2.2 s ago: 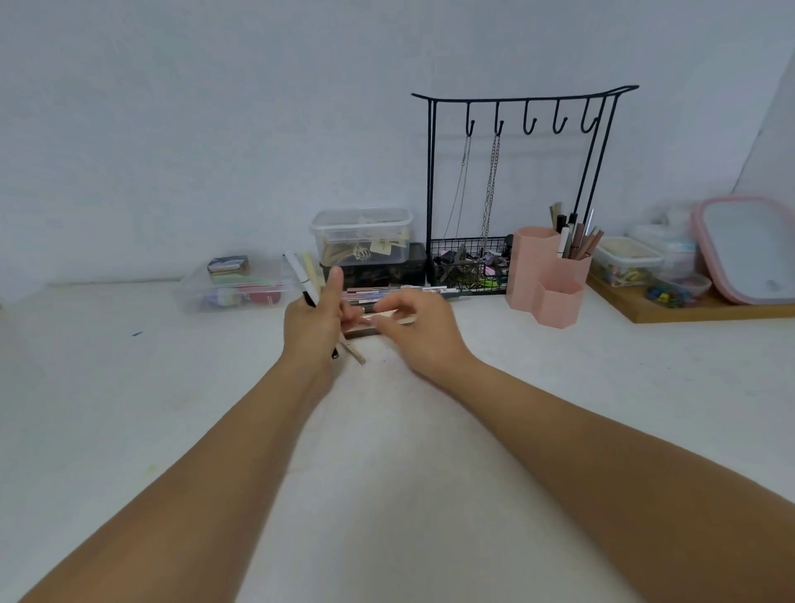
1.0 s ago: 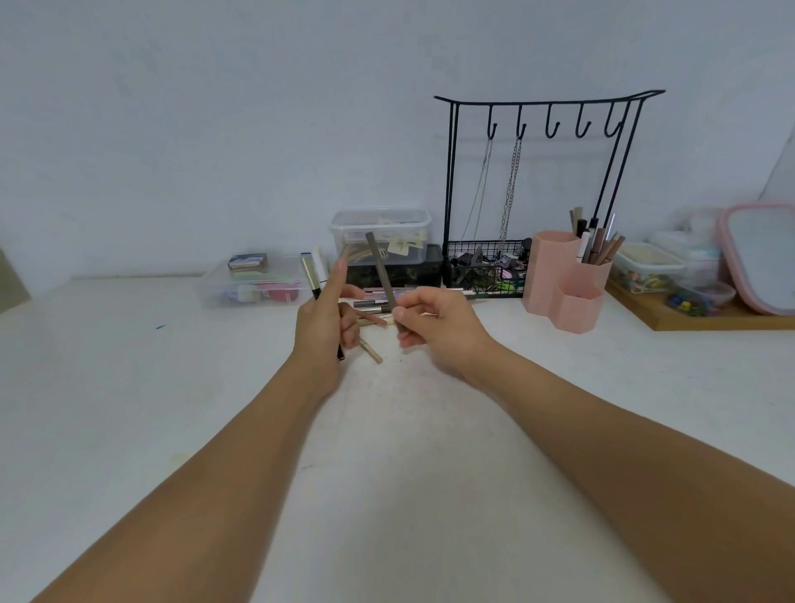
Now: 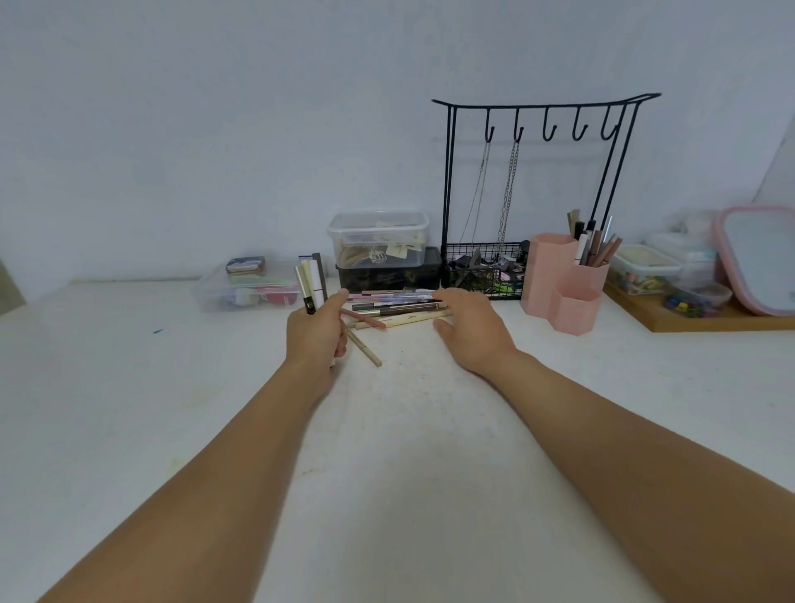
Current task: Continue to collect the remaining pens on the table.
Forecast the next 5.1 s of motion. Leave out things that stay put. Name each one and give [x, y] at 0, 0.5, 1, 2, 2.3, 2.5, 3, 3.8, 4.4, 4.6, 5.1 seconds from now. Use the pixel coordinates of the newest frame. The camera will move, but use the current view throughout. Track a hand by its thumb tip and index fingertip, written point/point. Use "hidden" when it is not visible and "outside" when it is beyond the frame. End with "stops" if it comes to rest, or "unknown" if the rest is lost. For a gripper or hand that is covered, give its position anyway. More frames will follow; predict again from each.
bunch of mostly cream and white pens: [314, 300] [319, 301] [319, 302] [327, 298] [323, 301] [327, 302] [333, 303] [333, 299] [318, 302] stops
white pen with gray cap: hidden [432, 319] [427, 290] [330, 292] [318, 298] [326, 299] [344, 292] hidden hidden hidden hidden
cream pen: [416, 318] [416, 318] [416, 318] [416, 318] [416, 318] [429, 332] [396, 289] [346, 297] [326, 297] [328, 296] [333, 293]
white pen with tan cap: hidden hidden hidden hidden [412, 322] [412, 322] [412, 322] [412, 322] [412, 322] [418, 324] [401, 290]
left hand: [344, 295]/[334, 318] [343, 293]/[346, 318] [341, 290]/[348, 321] [364, 280]/[357, 322] [344, 282]/[347, 318] [356, 284]/[351, 326] [372, 281]/[362, 327] [360, 299]/[358, 321] [344, 294]/[348, 299] [347, 286]/[347, 307] [353, 278]/[349, 312]
right hand: [438, 320]/[433, 294] [443, 321]/[446, 318] [452, 303]/[455, 295] [403, 324]/[401, 325] [444, 329]/[440, 323] [445, 327]/[442, 328] [392, 307]/[392, 306] [391, 326]/[388, 317] [443, 320]/[440, 317] [452, 318]/[448, 321] [433, 306]/[428, 308]

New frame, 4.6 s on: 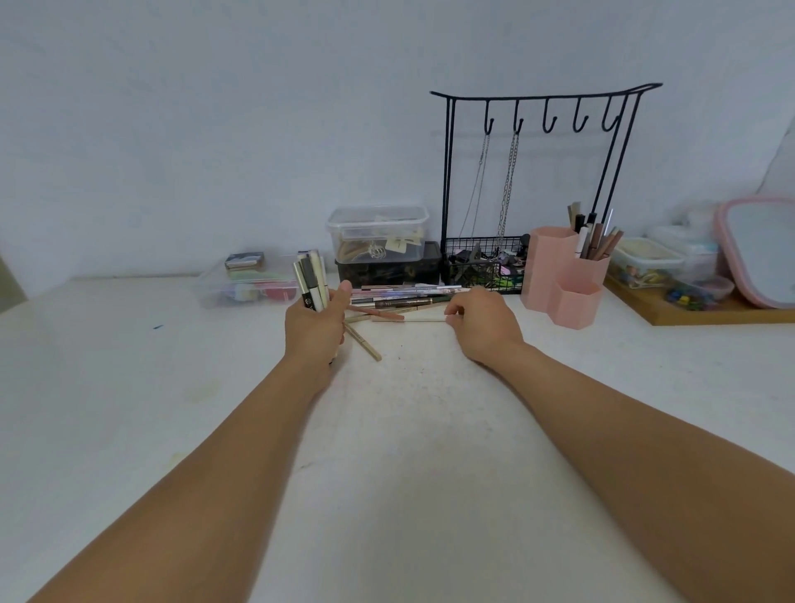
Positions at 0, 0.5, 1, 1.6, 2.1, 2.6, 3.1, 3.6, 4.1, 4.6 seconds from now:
bunch of mostly cream and white pens: [316, 296] [319, 294] [340, 296] [323, 295] [332, 297] [332, 295] [344, 294] [341, 296] [345, 298] [325, 299]
white pen with tan cap: [417, 318] [400, 284] [356, 278] [323, 276] [337, 272] [337, 268] [347, 265] [349, 269] [350, 274] [322, 273]
thin dark gray pen: hidden hidden hidden [453, 298] [442, 306] [421, 260] [356, 263] [353, 265] [366, 269] [334, 262]
brown and silver pen: [397, 303] [397, 303] [397, 303] [397, 303] [397, 303] [397, 303] [397, 303] [397, 303] [405, 305] [394, 247]
left hand: [346, 280]/[346, 301] [351, 272]/[348, 306] [400, 292]/[388, 302] [353, 277]/[352, 311] [365, 277]/[357, 307] [361, 275]/[358, 303] [395, 289]/[383, 302] [376, 282]/[376, 312] [381, 291]/[376, 308] [366, 274]/[353, 307]
right hand: [452, 312]/[447, 316] [432, 301]/[427, 302] [369, 327]/[356, 293] [473, 304]/[472, 274] [478, 304]/[472, 300] [459, 283]/[460, 282] [378, 325]/[379, 315] [412, 315]/[408, 307] [427, 305]/[423, 306] [417, 290]/[412, 286]

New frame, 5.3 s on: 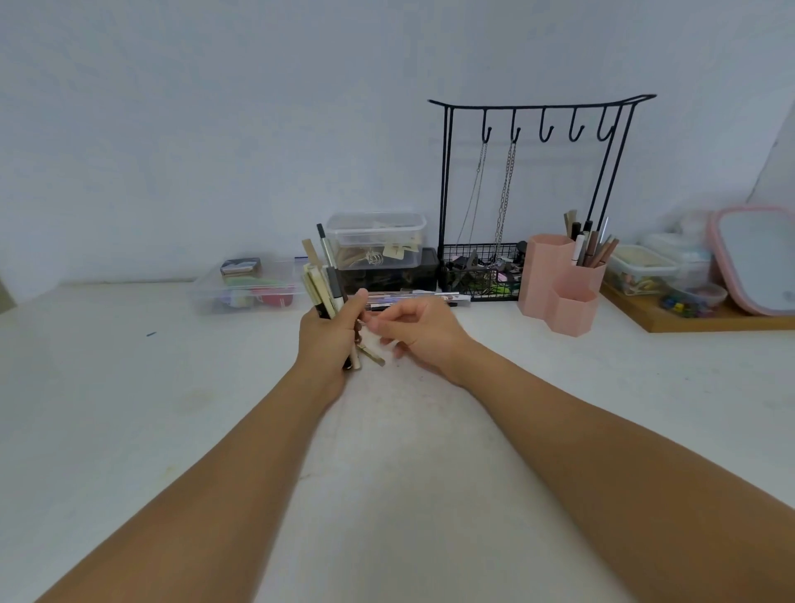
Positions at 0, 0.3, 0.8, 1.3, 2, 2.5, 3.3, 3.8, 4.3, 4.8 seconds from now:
brown and silver pen: [334, 274] [340, 273] [353, 280] hidden hidden hidden hidden hidden hidden hidden
slim white pen: [429, 297] [429, 297] [425, 299] [369, 268] [342, 287] [342, 291] hidden hidden hidden hidden
white marker with printed label: hidden hidden hidden hidden [437, 299] [446, 301] [394, 269] [343, 288] [334, 290] [354, 294]
translucent lilac pen: hidden hidden hidden hidden hidden hidden hidden [435, 301] [413, 295] [427, 301]
left hand: [365, 293]/[363, 309] [368, 291]/[362, 309] [380, 298]/[370, 313] [370, 287]/[360, 303] [363, 287]/[361, 309] [369, 289]/[359, 319] [363, 280]/[360, 305] [380, 297]/[363, 306] [362, 307]/[358, 312] [381, 301]/[368, 317]
right hand: [372, 329]/[376, 328] [462, 304]/[467, 280] [462, 302]/[458, 300] [400, 309]/[390, 310] [376, 324]/[385, 334] [458, 305]/[461, 296] [419, 293]/[419, 291] [364, 327]/[361, 316] [443, 299]/[436, 292] [471, 308]/[461, 313]

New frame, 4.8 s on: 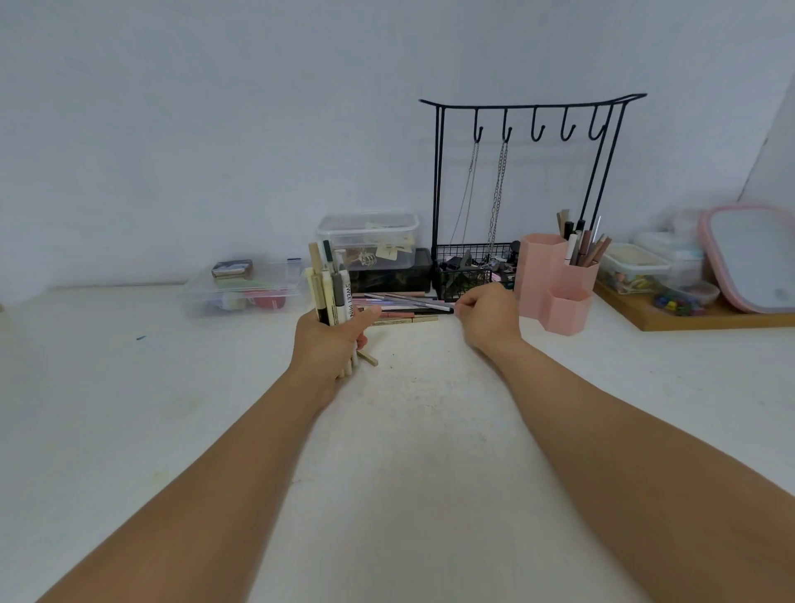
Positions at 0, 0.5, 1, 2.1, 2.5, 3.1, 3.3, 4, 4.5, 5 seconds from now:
bunch of mostly cream and white pens: [332, 308] [326, 307] [320, 305] [319, 307] [324, 308] [325, 309] [324, 308] [333, 305] [369, 292] [443, 298]
translucent lilac pen: [420, 302] [395, 253] [335, 278] [332, 286] [339, 287] hidden hidden hidden hidden hidden
clear and silver pen: hidden hidden [403, 302] [410, 310] [413, 311] [416, 313] [410, 313] [352, 295] [387, 282] hidden
left hand: [373, 303]/[360, 319] [359, 291]/[359, 319] [374, 300]/[355, 307] [360, 294]/[354, 312] [364, 303]/[357, 317] [370, 301]/[354, 320] [365, 297]/[353, 316] [385, 309]/[372, 322] [377, 285]/[390, 309] [450, 352]/[423, 305]
right hand: [464, 309]/[455, 313] [419, 297]/[415, 293] [360, 336]/[354, 333] [451, 309]/[450, 313] [453, 310]/[454, 314] [444, 328]/[448, 320] [443, 317]/[449, 315] [356, 363]/[362, 365] [320, 310]/[332, 303] [412, 290]/[413, 294]

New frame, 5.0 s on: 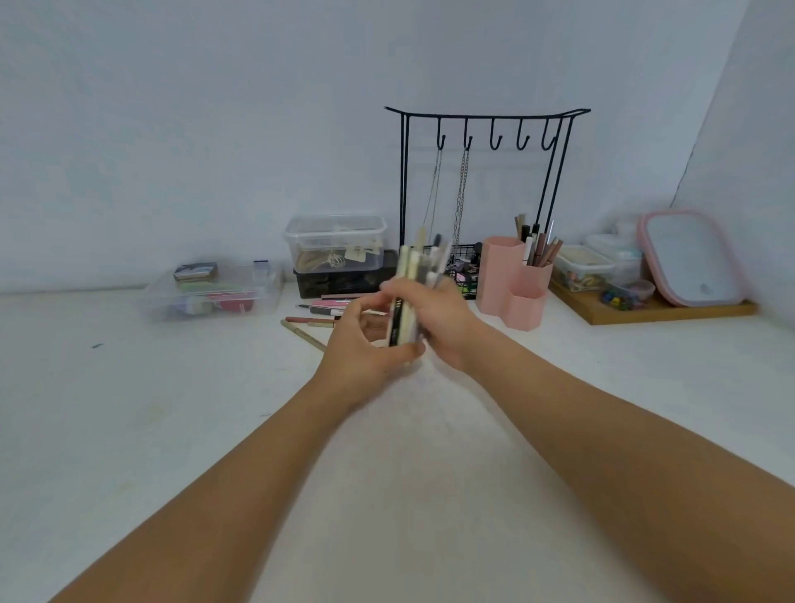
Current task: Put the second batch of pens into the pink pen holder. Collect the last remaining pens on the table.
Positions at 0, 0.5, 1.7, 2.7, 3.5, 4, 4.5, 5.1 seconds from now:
bunch of mostly cream and white pens: [411, 298] [501, 278] [496, 212] [494, 235] stops
dusty pink pen: [361, 295] [361, 295] [361, 295] [361, 295] [361, 295] [344, 297] [378, 320] [395, 321]
bright pink pen: [367, 303] [367, 303] [367, 303] [367, 303] [367, 303] [340, 304] [372, 326] [395, 333]
thick black pen: [384, 320] [384, 320] [384, 320] [384, 320] [384, 320] [352, 318] [397, 356] [399, 357]
white pen with gray grip: hidden [335, 312] [335, 312] [335, 312] [335, 312] [335, 312] [360, 325] [379, 323]
tan pen: [330, 348] [330, 348] [330, 348] [330, 348] [330, 348] [302, 349] [351, 350] [373, 345]
rose and gold pen: [362, 327] [362, 327] [362, 327] [362, 327] [362, 327] [362, 327] [364, 351] [381, 353]
left hand: [419, 349]/[392, 306] [407, 337]/[402, 321] [403, 334]/[400, 322] [401, 334]/[400, 322] [300, 334]/[303, 320] [304, 341]/[304, 322] [360, 347]/[356, 323] [382, 336]/[370, 329]
right hand: [382, 291]/[382, 295] [472, 266]/[475, 273] [481, 218]/[485, 218] [512, 257]/[526, 256] [389, 323]/[385, 302] [349, 304]/[367, 298] [377, 326]/[392, 336] [406, 337]/[414, 335]

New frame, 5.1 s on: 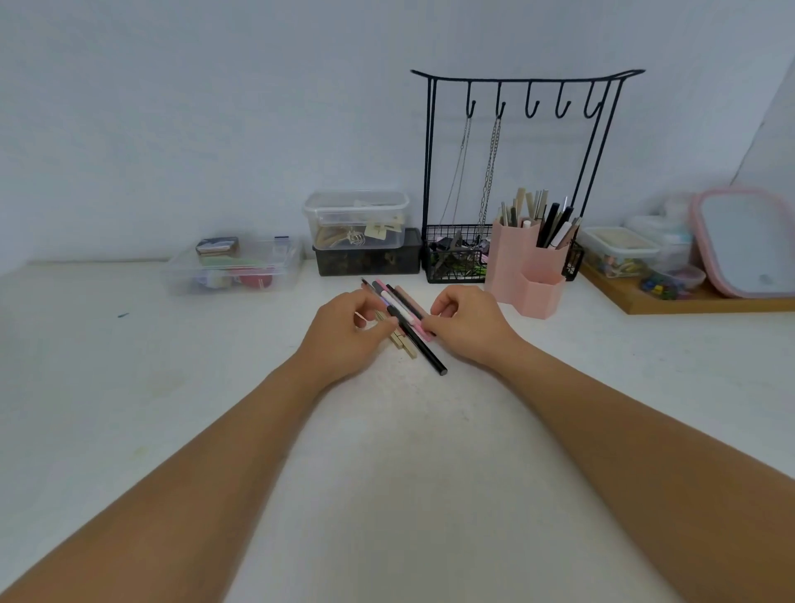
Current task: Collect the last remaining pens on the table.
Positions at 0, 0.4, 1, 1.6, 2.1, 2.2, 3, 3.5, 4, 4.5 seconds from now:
dusty pink pen: [414, 302] [418, 301] [419, 277] [351, 261] [351, 264] [353, 267] [348, 262] [337, 263] [340, 266] [347, 258]
thin black pen: [409, 307] [409, 307] [409, 307] [409, 307] [419, 303] [418, 303] [328, 266] [331, 257] [332, 258] [337, 258]
translucent pen with pink cap: hidden hidden hidden [408, 303] [408, 303] [408, 303] [407, 302] [407, 301] [417, 295] [339, 262]
thick black pen: [416, 339] [413, 336] [400, 322] [400, 322] [400, 322] [400, 322] [400, 322] [400, 322] [400, 322] hidden
left hand: [399, 317]/[387, 309] [452, 359]/[399, 322] [419, 303]/[394, 304] [364, 274]/[391, 296] [357, 287]/[369, 299] [362, 289]/[370, 300] [359, 270]/[372, 306] [346, 264]/[350, 301] [335, 278]/[358, 296] [368, 262]/[372, 291]
right hand: [424, 319]/[433, 317] [430, 313]/[444, 329] [432, 296]/[430, 307] [428, 292]/[426, 295] [433, 327]/[449, 334] [436, 324]/[451, 336] [369, 329]/[368, 338] [426, 315]/[432, 324] [443, 310]/[450, 325] [371, 305]/[369, 314]

